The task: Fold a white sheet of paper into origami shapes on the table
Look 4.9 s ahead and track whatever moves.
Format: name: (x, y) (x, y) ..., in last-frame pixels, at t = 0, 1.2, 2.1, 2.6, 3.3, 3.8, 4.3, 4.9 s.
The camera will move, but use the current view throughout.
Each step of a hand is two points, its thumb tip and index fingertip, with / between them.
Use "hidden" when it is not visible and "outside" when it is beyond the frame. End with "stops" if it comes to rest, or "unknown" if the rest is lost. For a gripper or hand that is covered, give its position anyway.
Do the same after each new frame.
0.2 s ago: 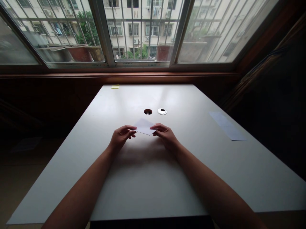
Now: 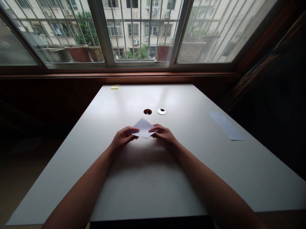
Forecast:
left hand: (137, 136)/(139, 130) (133, 128)/(133, 129) (134, 133)/(136, 130) (138, 137)/(141, 136) (136, 136)/(138, 135) (131, 131)/(133, 130) (135, 136)/(138, 134) (136, 138)/(138, 137)
right hand: (151, 134)/(150, 131) (154, 128)/(153, 122) (152, 131)/(150, 126) (146, 137)/(142, 136) (149, 136)/(145, 136) (159, 129)/(156, 126) (149, 137)/(146, 134) (149, 135)/(146, 135)

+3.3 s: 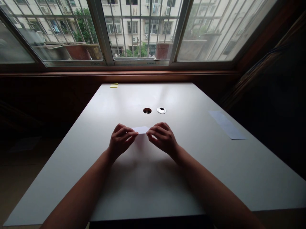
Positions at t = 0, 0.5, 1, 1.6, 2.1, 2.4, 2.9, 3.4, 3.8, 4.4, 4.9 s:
folded white paper: (141, 130) (138, 127) (141, 131) (141, 132) (148, 127) (145, 129) (142, 130) (142, 132) (142, 131) (142, 133) (141, 128)
left hand: (136, 136)/(138, 134) (131, 131)/(133, 129) (135, 135)/(138, 134) (136, 137)/(139, 137) (127, 131)/(129, 131) (133, 135)/(135, 128) (134, 133)/(136, 131) (136, 137)/(141, 133) (137, 139)/(142, 136) (137, 138)/(141, 137) (131, 132)/(133, 131)
right hand: (149, 136)/(146, 135) (159, 128)/(156, 125) (149, 136)/(146, 134) (149, 135)/(146, 134) (158, 128)/(154, 128) (155, 130)/(153, 129) (152, 133)/(149, 131) (149, 136)/(144, 134) (147, 139)/(143, 137) (148, 138)/(144, 137) (155, 132)/(152, 131)

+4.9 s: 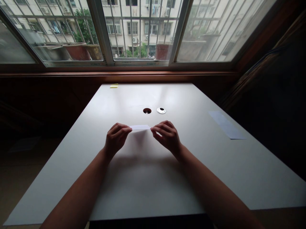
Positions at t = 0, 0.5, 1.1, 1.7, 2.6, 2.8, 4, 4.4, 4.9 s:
left hand: (131, 132)/(132, 131) (129, 129)/(129, 128) (138, 136)/(139, 136) (133, 128)/(130, 120) (133, 130)/(135, 127) (134, 132)/(136, 128) (136, 135)/(139, 133) (137, 137)/(142, 134) (131, 131)/(135, 129)
right hand: (154, 131)/(151, 131) (153, 132)/(154, 121) (153, 128)/(152, 131) (150, 129)/(151, 135) (156, 124)/(157, 129) (149, 133)/(149, 127) (148, 135)/(144, 134) (147, 137)/(143, 136) (154, 131)/(151, 130)

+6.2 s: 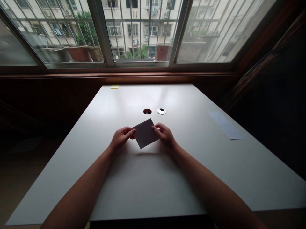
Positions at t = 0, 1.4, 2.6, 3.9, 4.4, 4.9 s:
folded white paper: (145, 134) (143, 131) (139, 129) (146, 131) (145, 135) (141, 137)
right hand: (153, 128)/(154, 132) (153, 128)/(154, 133) (149, 134)/(145, 130) (156, 129)/(153, 128) (155, 127)/(154, 128) (151, 131)/(151, 133)

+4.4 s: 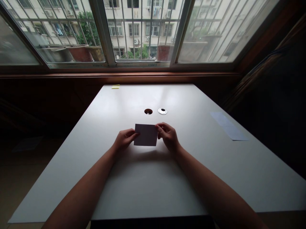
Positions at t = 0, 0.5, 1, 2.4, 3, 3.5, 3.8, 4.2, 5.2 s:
folded white paper: (146, 135) (142, 137) (147, 131) (143, 129) (143, 128) (143, 129) (144, 132) (144, 130) (143, 128)
left hand: (138, 134)/(138, 136) (136, 131)/(136, 129) (138, 138)/(141, 128) (135, 131)/(136, 129) (133, 129)/(134, 129) (134, 131)/(136, 129) (136, 134)/(139, 132) (136, 134)/(138, 131) (135, 133)/(136, 127)
right hand: (157, 127)/(156, 128) (152, 131)/(152, 134) (158, 125)/(156, 131) (155, 130)/(153, 128) (155, 128)/(155, 126) (153, 130)/(152, 126) (152, 133)/(149, 130) (154, 130)/(151, 128) (153, 131)/(151, 128)

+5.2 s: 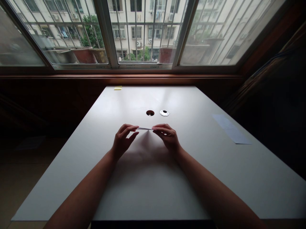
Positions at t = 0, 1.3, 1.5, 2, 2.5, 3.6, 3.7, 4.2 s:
left hand: (137, 134)/(139, 128) (139, 136)/(140, 134) (140, 136)/(141, 134) (142, 139)/(145, 138) (142, 140)/(145, 139) (132, 132)/(133, 132) (129, 129)/(131, 130) (139, 137)/(143, 134)
right hand: (156, 132)/(153, 129) (153, 133)/(150, 131) (152, 135)/(148, 131) (150, 139)/(146, 138) (149, 140)/(145, 139) (161, 134)/(158, 132) (163, 133)/(160, 130) (153, 138)/(149, 136)

